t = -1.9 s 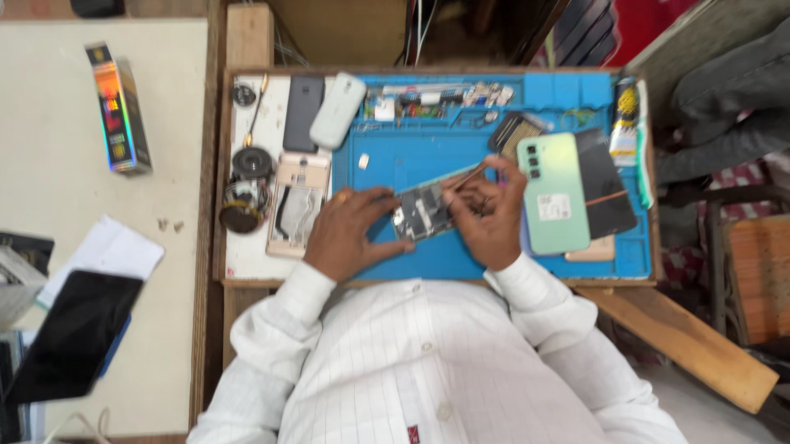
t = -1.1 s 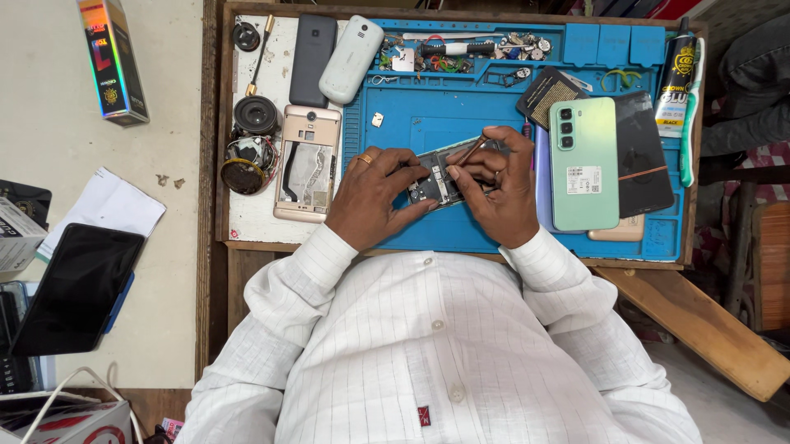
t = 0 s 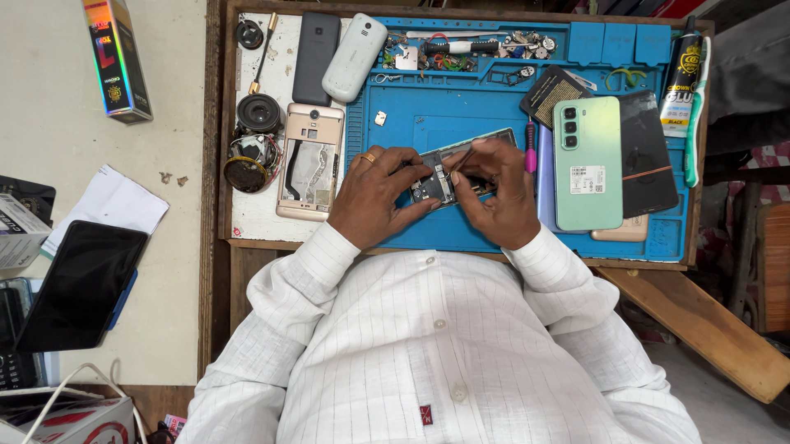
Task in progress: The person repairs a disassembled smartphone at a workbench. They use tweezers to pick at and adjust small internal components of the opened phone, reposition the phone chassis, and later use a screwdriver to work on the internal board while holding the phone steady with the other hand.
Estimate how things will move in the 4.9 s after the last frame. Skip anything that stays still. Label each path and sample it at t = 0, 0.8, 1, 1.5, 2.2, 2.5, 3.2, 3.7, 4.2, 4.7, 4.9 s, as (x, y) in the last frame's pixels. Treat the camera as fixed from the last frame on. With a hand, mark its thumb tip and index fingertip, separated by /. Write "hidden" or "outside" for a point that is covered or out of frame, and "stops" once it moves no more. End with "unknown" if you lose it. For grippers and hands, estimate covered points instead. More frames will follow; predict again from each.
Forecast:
copper-coloured tweezers: (462, 162) (453, 161) (451, 162) (448, 162) (492, 140) (490, 140) (495, 140) (498, 139) stops
left hand: (435, 207)/(425, 173) (434, 203)/(427, 169) (433, 202)/(426, 169) (433, 204)/(424, 169) (434, 191)/(434, 172) (430, 184)/(440, 179) (437, 179)/(439, 167) (438, 174)/(440, 158) (438, 177)/(436, 171) stops
right hand: (455, 176)/(477, 146) (446, 173)/(466, 143) (447, 180)/(462, 150) (446, 178)/(459, 148) (473, 159)/(515, 122) (473, 158)/(514, 120) (475, 158)/(517, 123) (478, 158)/(524, 123) stops

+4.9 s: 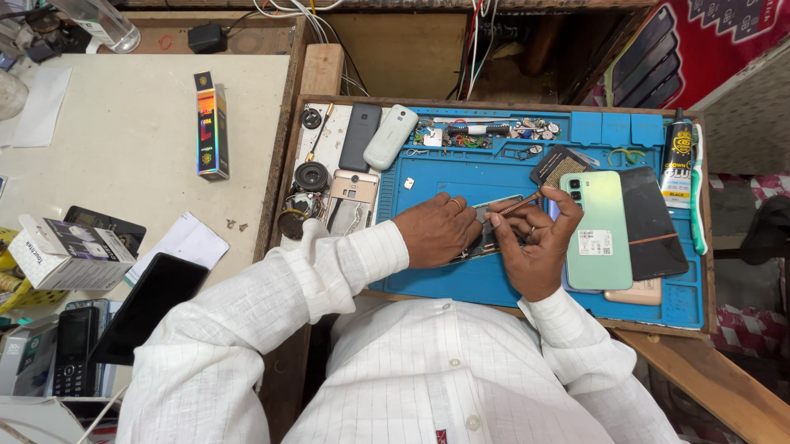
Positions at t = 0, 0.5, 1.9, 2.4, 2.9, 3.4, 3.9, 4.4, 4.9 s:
copper-coloured tweezers: (517, 205) (518, 205) (474, 220) (472, 226) (471, 226) (470, 227) (497, 208) (486, 214) (485, 214)
left hand: (463, 239)/(460, 229) (461, 241)/(454, 230) (461, 275)/(449, 207) (458, 273)/(449, 207) (460, 274)/(450, 208) (459, 274)/(451, 208) (460, 274)/(449, 218) (459, 266)/(454, 225) (462, 274)/(456, 223)
right hand: (499, 220)/(539, 191) (501, 218)/(543, 187) (472, 236)/(489, 209) (469, 241)/(485, 214) (467, 240)/(483, 212) (466, 240)/(480, 211) (483, 228)/(515, 191) (475, 235)/(501, 196) (474, 233)/(498, 195)

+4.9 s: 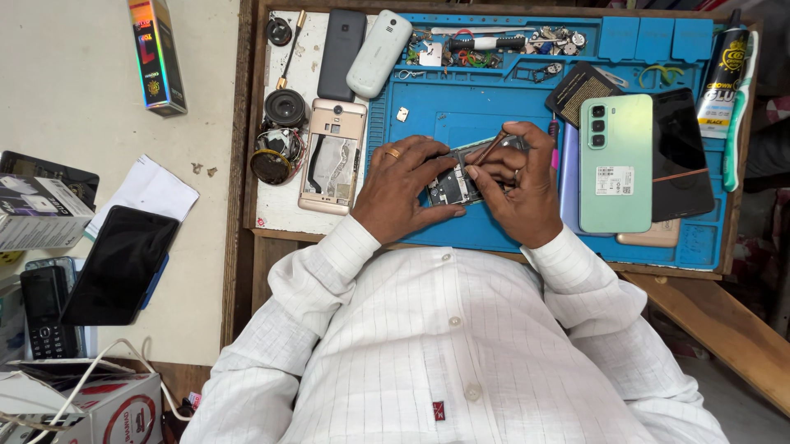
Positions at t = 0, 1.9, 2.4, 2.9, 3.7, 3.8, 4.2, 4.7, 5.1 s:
copper-coloured tweezers: (489, 149) (471, 172) (467, 170) (491, 153) (513, 145) (513, 145) (519, 144) stops
right hand: (475, 171)/(506, 126) (463, 181)/(488, 155) (459, 181)/(483, 155) (478, 173)/(513, 131) (491, 166)/(535, 126) (492, 166)/(536, 126) (497, 164)/(544, 128) (499, 163)/(549, 126) (499, 162)/(552, 126)

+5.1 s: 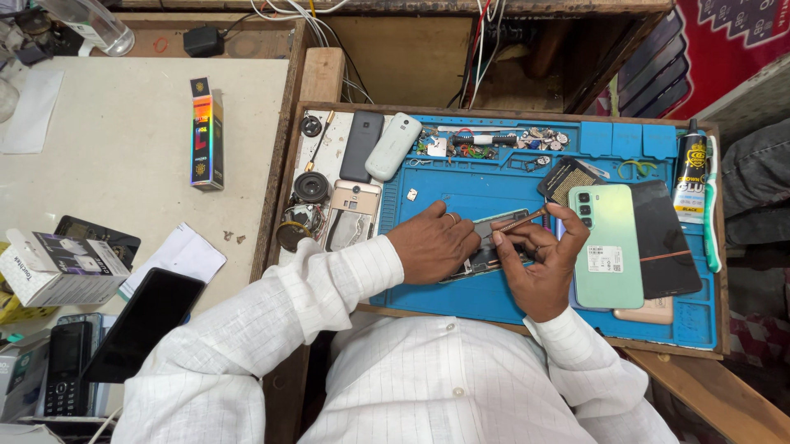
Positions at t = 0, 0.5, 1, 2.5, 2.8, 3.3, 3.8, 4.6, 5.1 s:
copper-coloured tweezers: (521, 221) (515, 222) (510, 223) (519, 221) (518, 222) (499, 248) (503, 242) (478, 226) (458, 236)
left hand: (463, 252)/(458, 245) (451, 246)/(451, 238) (458, 251)/(459, 248) (451, 214)/(444, 212) (442, 193)/(439, 192) (455, 294)/(452, 232) (458, 289)/(449, 224) stops
right hand: (500, 238)/(544, 208) (493, 241)/(536, 208) (493, 240)/(532, 207) (498, 238)/(541, 207) (498, 237)/(539, 207) (487, 264)/(516, 230) (489, 258)/(520, 223) (469, 240)/(492, 209) (456, 246)/(470, 225)

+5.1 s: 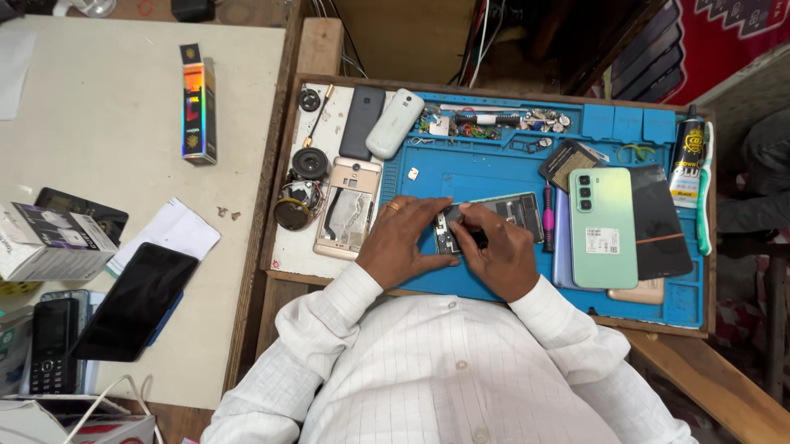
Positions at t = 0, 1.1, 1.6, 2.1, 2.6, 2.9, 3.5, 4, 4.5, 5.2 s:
copper-coloured tweezers: (458, 217) (473, 210) (471, 210) (473, 209) (496, 195) (484, 192) (481, 189) (463, 203) stops
left hand: (455, 264)/(449, 200) (457, 267)/(450, 200) (457, 266)/(450, 199) (458, 267)/(451, 201) (457, 273)/(451, 199) stops
right hand: (455, 227)/(471, 205) (464, 222)/(487, 194) (463, 223)/(484, 196) (465, 223)/(485, 191) (478, 211)/(509, 181) (473, 206)/(499, 176) (470, 202)/(497, 171) (458, 212)/(478, 186) (459, 209)/(481, 181) (457, 210)/(474, 185)

